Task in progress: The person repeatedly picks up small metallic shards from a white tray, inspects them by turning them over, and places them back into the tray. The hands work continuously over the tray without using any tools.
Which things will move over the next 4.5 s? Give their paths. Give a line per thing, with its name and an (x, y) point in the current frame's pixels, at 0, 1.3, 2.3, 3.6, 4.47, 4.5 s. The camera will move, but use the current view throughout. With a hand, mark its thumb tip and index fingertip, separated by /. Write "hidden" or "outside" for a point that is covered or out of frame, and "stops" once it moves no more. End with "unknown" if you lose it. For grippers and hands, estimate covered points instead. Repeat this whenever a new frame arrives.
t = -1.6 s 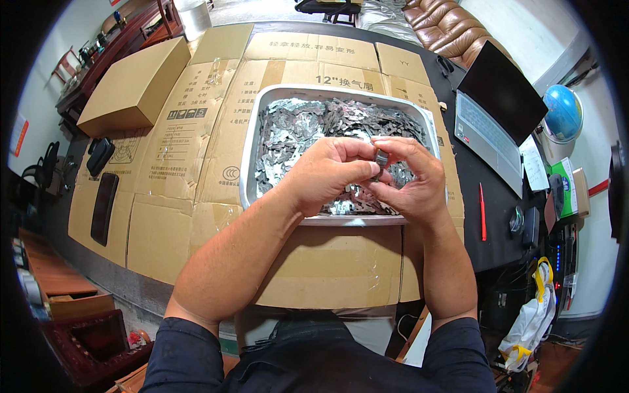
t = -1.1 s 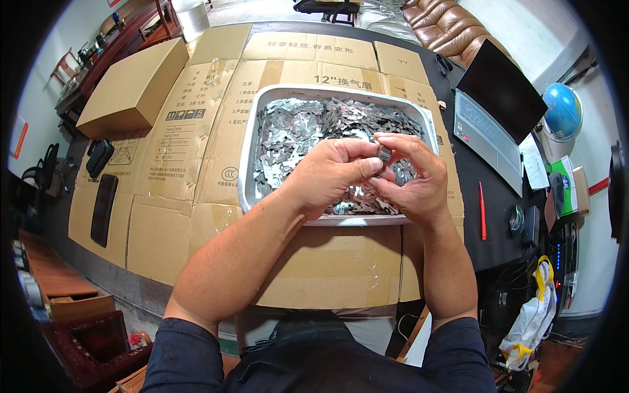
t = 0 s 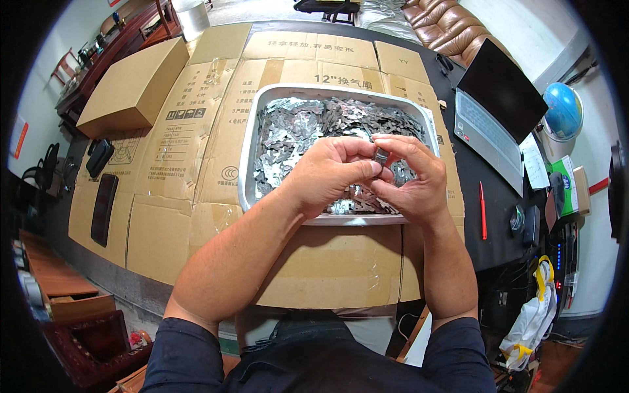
small stack of thin metal pieces: (381, 156) (371, 150) (367, 153) stops
left hand: (378, 168)/(387, 158) (372, 163)/(374, 149) (363, 162)/(367, 151) stops
right hand: (369, 175)/(377, 141) (370, 170)/(374, 135) (362, 166)/(366, 144) (368, 166)/(364, 147) stops

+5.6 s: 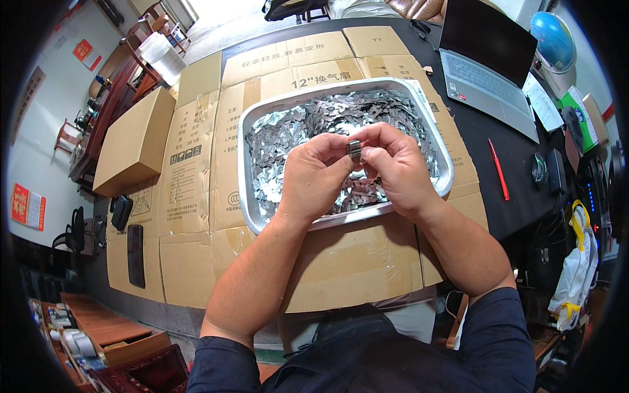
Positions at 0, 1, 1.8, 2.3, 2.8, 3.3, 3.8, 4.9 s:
small stack of thin metal pieces: (355, 149) (354, 146) (349, 145) (346, 146) (356, 158) (357, 156) (342, 146) (353, 142)
left hand: (357, 155)/(358, 146) (354, 155)/(356, 147) (357, 155)/(359, 144) (355, 157)/(365, 148) (364, 171)/(373, 162) (365, 167)/(377, 157) (334, 135)/(344, 145) (357, 155)/(367, 164)
right hand: (361, 151)/(351, 143) (357, 154)/(348, 144) (364, 147)/(351, 137) (356, 173)/(347, 131) (355, 182)/(348, 147) (359, 175)/(353, 145) (359, 163)/(363, 130) (355, 158)/(355, 133)

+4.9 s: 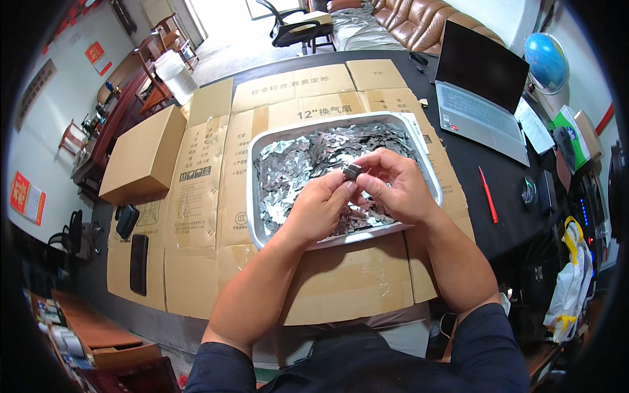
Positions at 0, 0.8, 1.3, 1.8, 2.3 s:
right hand: (353, 186)/(354, 163) (356, 183)/(355, 177) (358, 176)/(352, 167) (362, 173)/(351, 161) (392, 136)/(383, 142)

